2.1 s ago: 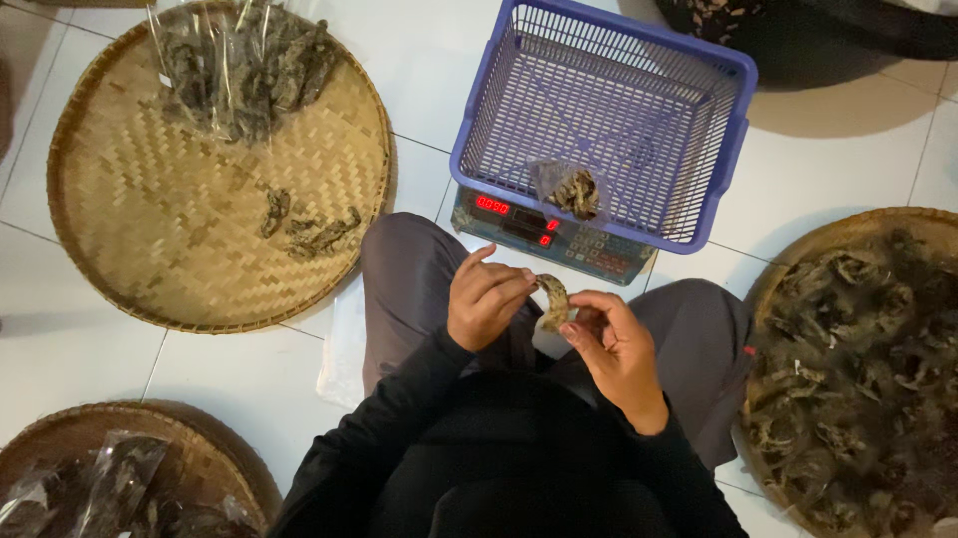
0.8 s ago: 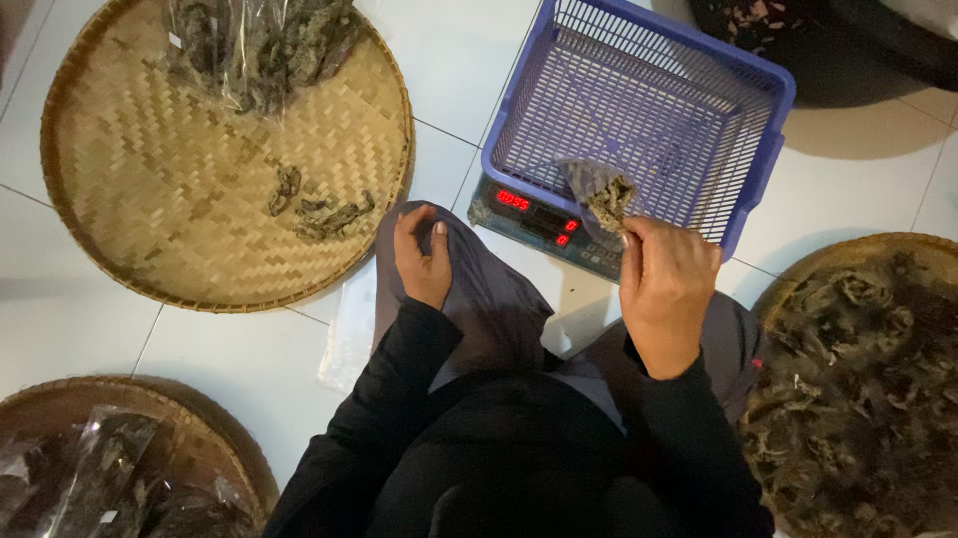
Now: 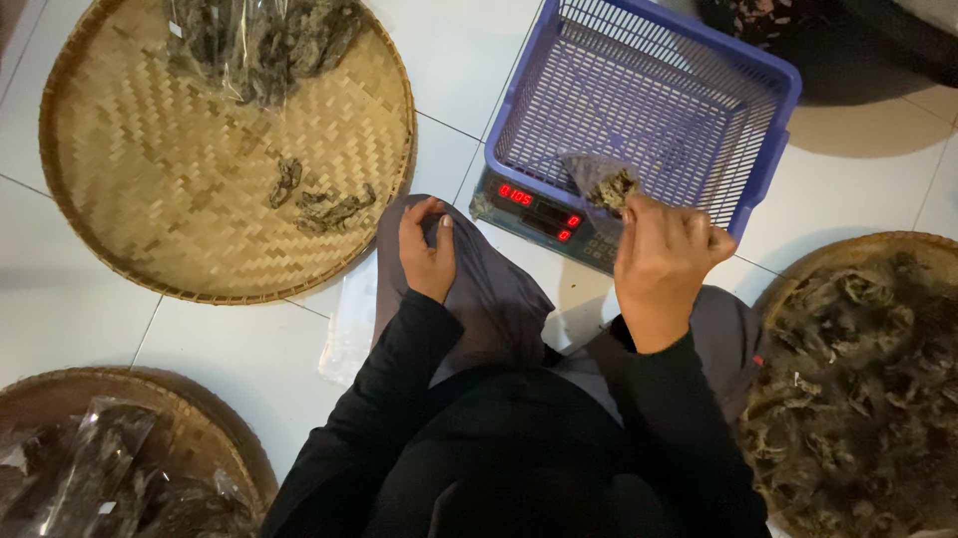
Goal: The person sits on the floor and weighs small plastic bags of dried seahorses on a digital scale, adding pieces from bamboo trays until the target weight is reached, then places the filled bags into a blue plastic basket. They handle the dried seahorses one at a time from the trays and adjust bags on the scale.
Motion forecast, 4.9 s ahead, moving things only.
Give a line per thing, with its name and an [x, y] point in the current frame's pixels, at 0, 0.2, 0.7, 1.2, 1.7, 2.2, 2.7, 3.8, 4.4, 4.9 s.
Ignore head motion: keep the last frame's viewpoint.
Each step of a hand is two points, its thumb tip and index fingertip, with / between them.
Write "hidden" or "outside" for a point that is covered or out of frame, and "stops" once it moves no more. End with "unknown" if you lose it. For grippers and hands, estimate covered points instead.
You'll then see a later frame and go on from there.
small dried seahorse piece: hidden hidden hidden hidden hidden [338, 193] [559, 314] hidden hidden hidden
left hand: [445, 219]/[432, 202] [447, 218]/[435, 202] [447, 218]/[434, 201] [366, 207]/[357, 193] [348, 203]/[340, 184] [352, 185]/[353, 171] [548, 331]/[557, 296] [426, 220]/[414, 205] [282, 218]/[265, 207] [320, 195]/[319, 181]
right hand: [624, 211]/[630, 200] [622, 209]/[625, 200] [693, 240]/[686, 239] [773, 291]/[768, 285] [742, 291]/[739, 286] [702, 284]/[705, 274] [572, 324]/[574, 303] [656, 267]/[675, 258] [790, 315]/[800, 308] [711, 285]/[714, 277]

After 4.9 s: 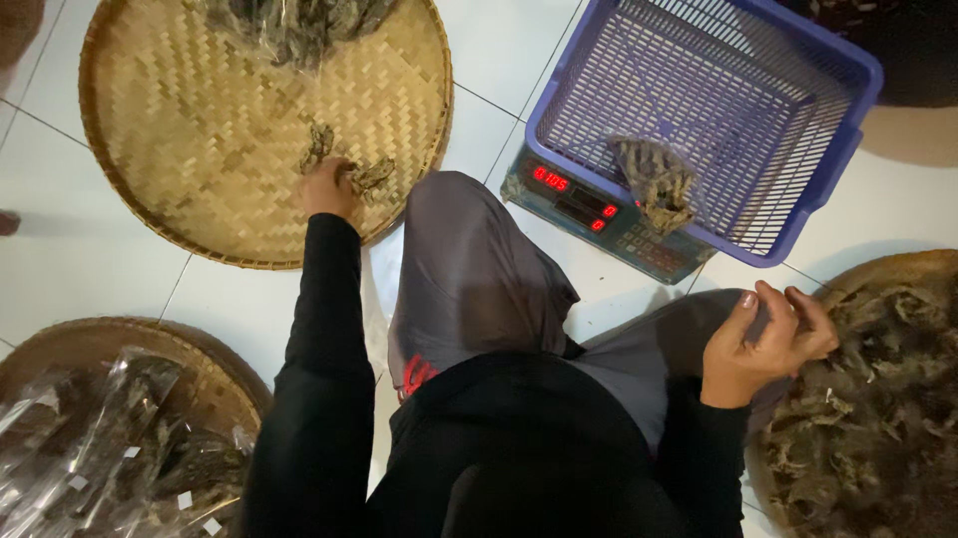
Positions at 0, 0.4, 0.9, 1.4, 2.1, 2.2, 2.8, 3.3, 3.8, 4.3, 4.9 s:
dried seahorse piece: [350, 170] [337, 164] [344, 157] [674, 191] hidden hidden hidden hidden hidden hidden hidden
small dried seahorse piece: hidden hidden hidden hidden hidden hidden hidden hidden hidden [352, 189] [351, 212]
long dried seahorse: [376, 175] [376, 175] [376, 175] [376, 175] [376, 175] [376, 175] [376, 175] [385, 186] [350, 166] [373, 176] [373, 176]
left hand: [349, 166]/[349, 152] [337, 161]/[335, 146] [358, 158]/[352, 144] [668, 242]/[697, 214] [349, 214]/[332, 198] [337, 218]/[321, 203] [347, 207]/[342, 190] [387, 195]/[377, 184] [329, 157]/[341, 156] [358, 174]/[351, 170] [354, 203]/[344, 200]
right hand: [756, 295]/[760, 288] [740, 287]/[743, 279] [739, 289]/[742, 282] [759, 305]/[762, 299] [774, 292]/[789, 283] [765, 283]/[779, 269] [735, 232]/[723, 206] [738, 253]/[746, 230] [796, 291]/[805, 275] [741, 277]/[740, 267] [725, 277]/[726, 267]

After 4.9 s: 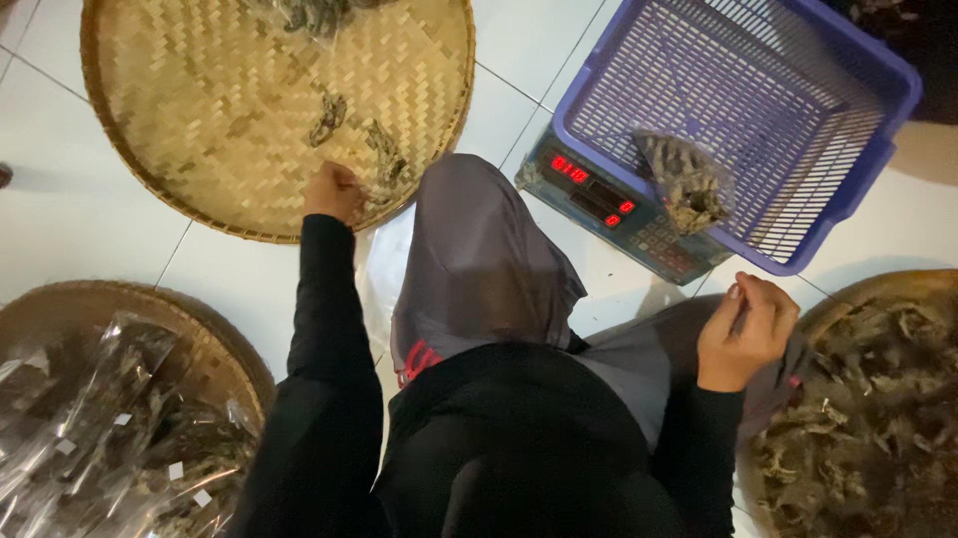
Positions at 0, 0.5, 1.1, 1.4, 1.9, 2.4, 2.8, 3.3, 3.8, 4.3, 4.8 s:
clear bag of dried seahorses: [684, 181] [684, 181] [684, 181] [684, 181] [684, 181] [680, 188] [780, 128] outside outside outside hidden
small dried seahorse piece: [359, 191] [469, 195] [715, 203] hidden hidden hidden hidden hidden hidden hidden hidden
left hand: [362, 182]/[352, 178] [493, 206]/[488, 192] [680, 233]/[701, 225] [615, 229]/[620, 193] [433, 126]/[399, 105] [442, 128]/[414, 103] [445, 128]/[417, 104] [434, 130]/[407, 107] [408, 133]/[387, 109] [405, 137]/[387, 110] [436, 120]/[414, 101]
right hand: [741, 286]/[743, 276] [739, 295]/[743, 282] [737, 301]/[745, 292] [740, 300]/[745, 294] [725, 291]/[738, 278] [721, 241]/[722, 231] [856, 132]/[866, 131] outside outside outside unknown

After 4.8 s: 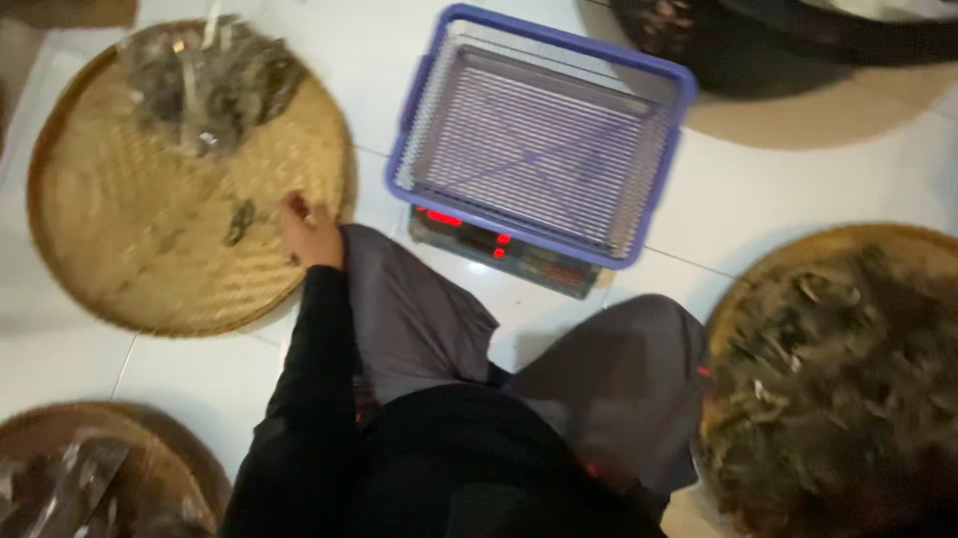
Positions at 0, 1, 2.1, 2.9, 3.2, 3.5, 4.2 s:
clear bag of dried seahorses: hidden [209, 58] [334, 107] [511, 198] stops
left hand: [316, 195]/[293, 184] [232, 73]/[207, 17] [277, 68]/[261, 61] [450, 212]/[462, 206] [433, 209]/[467, 198] [318, 185]/[305, 163] [279, 254]/[263, 243]

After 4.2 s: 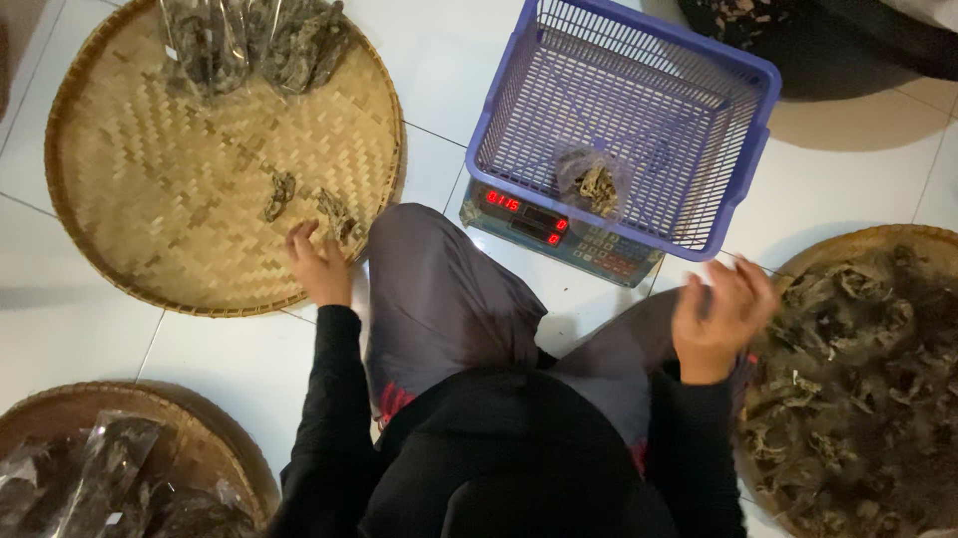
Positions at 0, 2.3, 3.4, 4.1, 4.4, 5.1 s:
clear bag of dried seahorses: hidden hidden [326, 63] [331, 56] [331, 58] [344, 17]
round woven bamboo tray: [223, 149] [239, 149] [223, 112] stops
left hand: [332, 234]/[317, 222] [423, 184]/[405, 169] [293, 268]/[297, 245] [346, 77]/[355, 47] [347, 63]/[350, 52] outside
right hand: [695, 276]/[709, 264] outside/[951, 372] [710, 290]/[712, 280] stops

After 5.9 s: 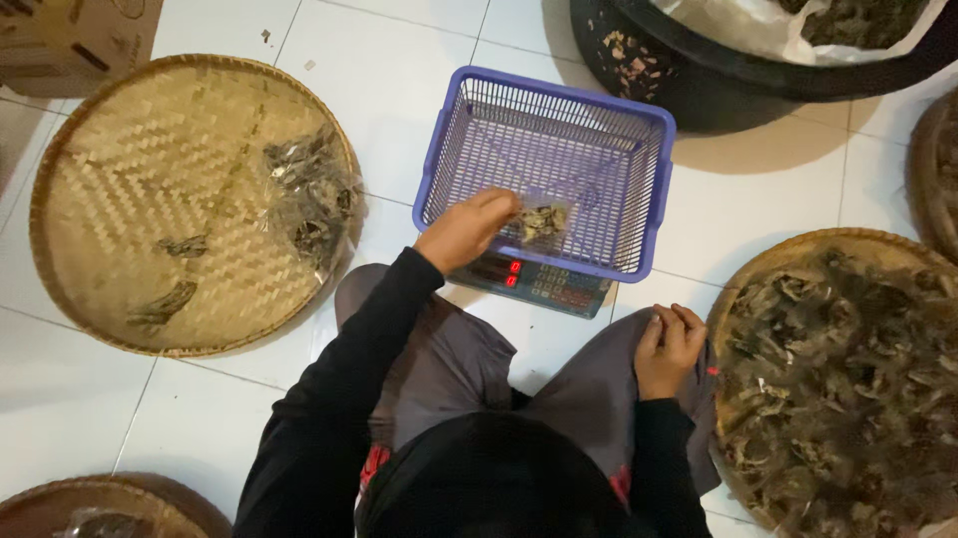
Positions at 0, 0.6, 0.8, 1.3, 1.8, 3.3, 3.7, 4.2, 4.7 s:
dried seahorse: [183, 247] [183, 247] [183, 247] [183, 247] [183, 247] [396, 292] [484, 327] [495, 340] [477, 327]
left hand: [508, 223]/[512, 210] [417, 239]/[429, 219] [218, 235]/[190, 213] [224, 322]/[173, 299] [265, 327]/[235, 302] [400, 298]/[410, 296] [489, 349]/[489, 327] [491, 350]/[497, 340] [474, 338]/[486, 322]
right hand: [658, 318]/[658, 308] [661, 315]/[660, 308] [667, 316]/[665, 306] [654, 310]/[652, 303] [651, 303]/[650, 299] [592, 311]/[595, 301] [490, 349]/[501, 316] [515, 342]/[512, 324] [506, 331]/[508, 312]

